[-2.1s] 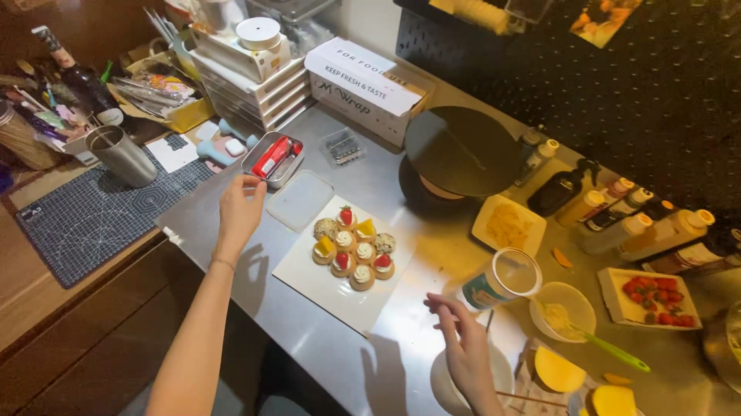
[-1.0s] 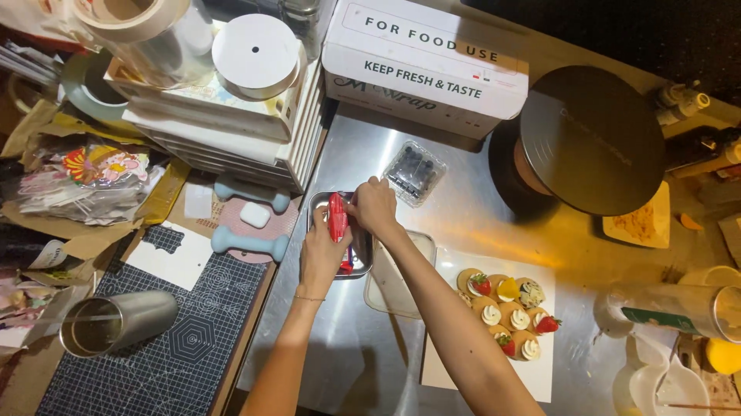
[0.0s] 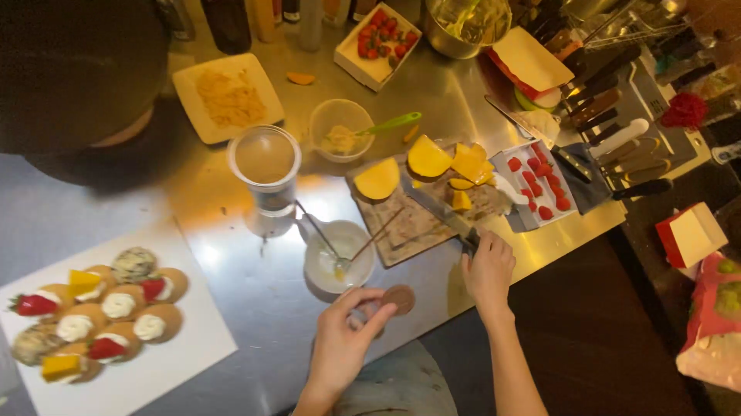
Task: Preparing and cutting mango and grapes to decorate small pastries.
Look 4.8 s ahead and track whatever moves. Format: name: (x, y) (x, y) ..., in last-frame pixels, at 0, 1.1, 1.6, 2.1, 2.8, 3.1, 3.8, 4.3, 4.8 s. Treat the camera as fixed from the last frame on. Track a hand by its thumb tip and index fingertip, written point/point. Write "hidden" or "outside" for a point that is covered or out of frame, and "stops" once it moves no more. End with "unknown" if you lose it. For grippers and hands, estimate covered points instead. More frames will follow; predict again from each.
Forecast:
dark chocolate cookie: (397, 300) hidden hidden (467, 268) (268, 404) (198, 402) (71, 327) (79, 325) (82, 325)
knife with plain black handle: (446, 216) (424, 210) (419, 205) (434, 211) (440, 250) stops
left hand: (386, 310)/(380, 298) (436, 218)/(431, 205) (439, 221)/(435, 210) (466, 276)/(443, 269) (281, 404)/(243, 412) outside outside outside outside
right hand: (460, 254)/(474, 231) (461, 237)/(465, 245) (455, 234)/(458, 241) (447, 245)/(463, 226) (298, 356)/(283, 317) (235, 370)/(226, 328) (103, 305)/(97, 286) (109, 304)/(104, 288) (112, 308)/(108, 296)

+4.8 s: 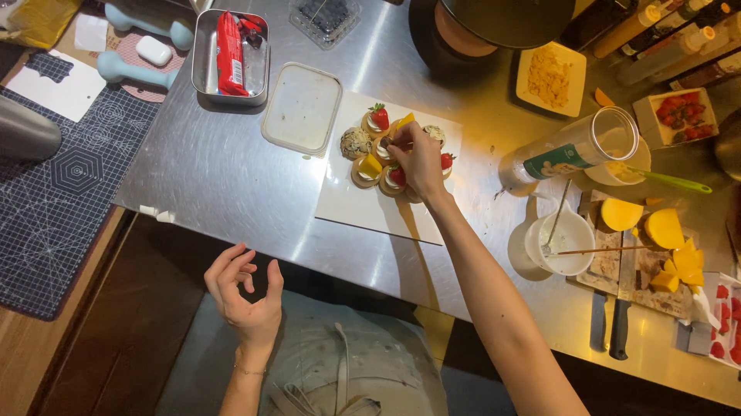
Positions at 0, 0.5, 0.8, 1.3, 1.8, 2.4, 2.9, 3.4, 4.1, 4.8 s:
dark chocolate cookie half: (641, 278) (641, 278) (641, 278) hidden hidden (416, 165) (394, 169) (394, 170) (418, 199) (418, 199)
small mango chunk: (663, 281) (663, 281) (663, 281) (663, 281) (663, 281) (663, 281) (663, 281) (663, 281) (663, 281) (622, 279)
left hand: (278, 262)/(252, 254) (290, 261)/(273, 249) (433, 270)/(435, 261) (556, 318)/(567, 303) (500, 304)/(506, 290) (387, 169)/(380, 154) (388, 175)/(387, 168) (385, 178)/(383, 172) outside/(495, 398) (670, 306)/(663, 293)
right hand: (390, 147)/(399, 138) (561, 196)/(574, 187) (652, 344)/(664, 333) (600, 253)/(606, 248) (635, 268)/(653, 267) (422, 172)/(423, 161) (400, 174)/(399, 162) (397, 179)/(399, 164) (473, 409)/(464, 390) (673, 321)/(681, 310)

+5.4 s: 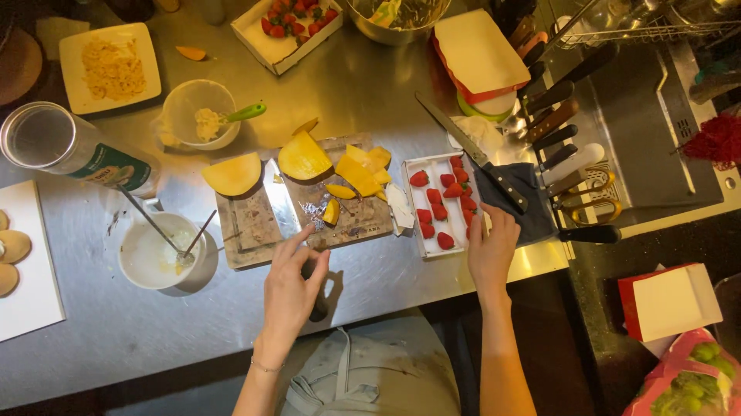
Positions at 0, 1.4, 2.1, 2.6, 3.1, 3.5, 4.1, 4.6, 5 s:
knife with plain black handle: (287, 220) (280, 234) (298, 278) (409, 269) (410, 238) (344, 248) (349, 254) (368, 244) (375, 257)
small mango chunk: (331, 211) (331, 211) (331, 211) (317, 195) (356, 197) (363, 218) stops
left hand: (327, 257)/(316, 247) (258, 278)/(250, 265) (271, 237)/(281, 221) (331, 224)/(316, 192) (351, 222)/(339, 191) (259, 288)/(244, 269) (284, 274)/(272, 249) (279, 275)/(266, 252) (365, 364)/(372, 355)
right hand: (476, 218)/(484, 206) (279, 291)/(306, 240) (336, 329)/(348, 283) (408, 311)/(429, 280) (408, 283)/(417, 261) (370, 286)/(380, 264) (378, 276)/(383, 251) (397, 268)/(406, 245) (423, 288)/(440, 267)

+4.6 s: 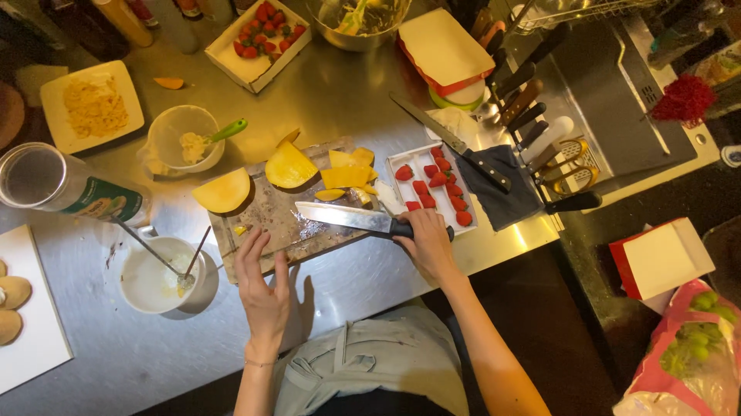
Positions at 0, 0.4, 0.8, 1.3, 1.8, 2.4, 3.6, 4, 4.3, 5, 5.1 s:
knife with plain black handle: (365, 220) (349, 227) (434, 396) stops
pink and clear plastic bag: (685, 352) (685, 352) (685, 352) outside outside outside outside outside outside outside outside
bunch of green grapes: (692, 344) (692, 344) (692, 344) (692, 344) (709, 400) outside outside outside outside outside outside
left hand: (283, 256)/(267, 235) (377, 334)/(383, 325) outside/(448, 415) outside outside (720, 401)/(713, 380) outside outside outside outside outside
right hand: (395, 240)/(401, 217) (423, 253)/(435, 231) (654, 337)/(651, 324) outside outside outside outside outside outside outside outside

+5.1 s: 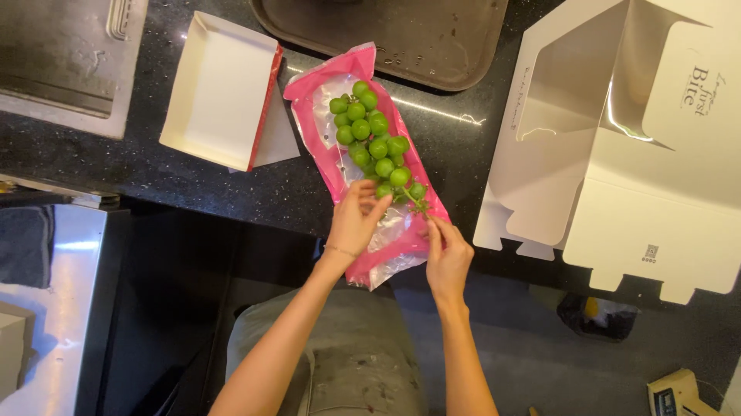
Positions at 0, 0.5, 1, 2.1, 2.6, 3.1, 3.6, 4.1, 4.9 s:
bunch of green grapes: (374, 141) (355, 171) (370, 201) (344, 208) (355, 196) (349, 192) (364, 193) (328, 178) (333, 196)
left hand: (388, 201)/(374, 186) (350, 192)/(336, 200) (327, 203)/(357, 203) (327, 250)/(347, 247) (344, 241)/(362, 234) (343, 240)/(357, 229) (347, 232)/(354, 210) (309, 220)/(341, 208) (335, 242)/(353, 240)
right hand: (432, 224)/(431, 218) (372, 265)/(372, 239) (331, 291)/(329, 259) (404, 250)/(397, 236) (401, 229)/(395, 216) (371, 222)/(373, 210) (392, 221)/(385, 210) (374, 234)/(364, 219) (341, 213)/(358, 211)

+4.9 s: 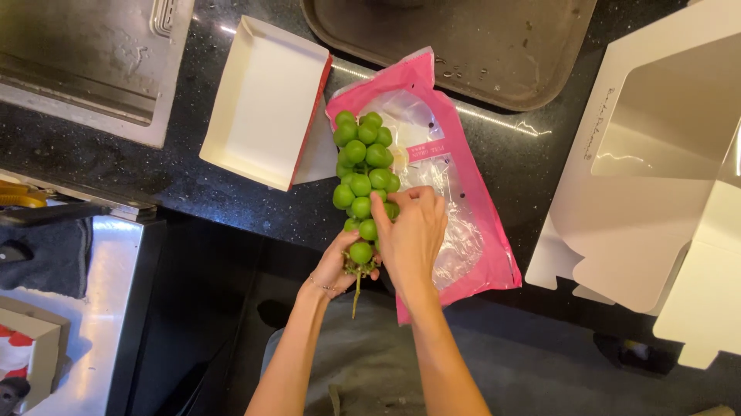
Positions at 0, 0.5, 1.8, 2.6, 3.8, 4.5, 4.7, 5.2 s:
knife with plain black handle: (12, 394) (12, 394) (12, 394) (12, 394) (12, 394) outside outside outside
bunch of green grapes: (364, 179) (374, 182) (399, 174) (427, 164) (407, 278) hidden hidden hidden
single green grape: hidden hidden hidden hidden (242, 323) hidden hidden outside
left hand: (355, 230)/(373, 228) (364, 231)/(385, 228) (406, 224)/(398, 212) (427, 213)/(408, 187) (223, 348)/(233, 285) unknown
right hand: (371, 199)/(388, 199) (377, 216)/(393, 199) (408, 211)/(430, 192) (449, 201)/(447, 196) (252, 347)/(232, 316) outside outside outside

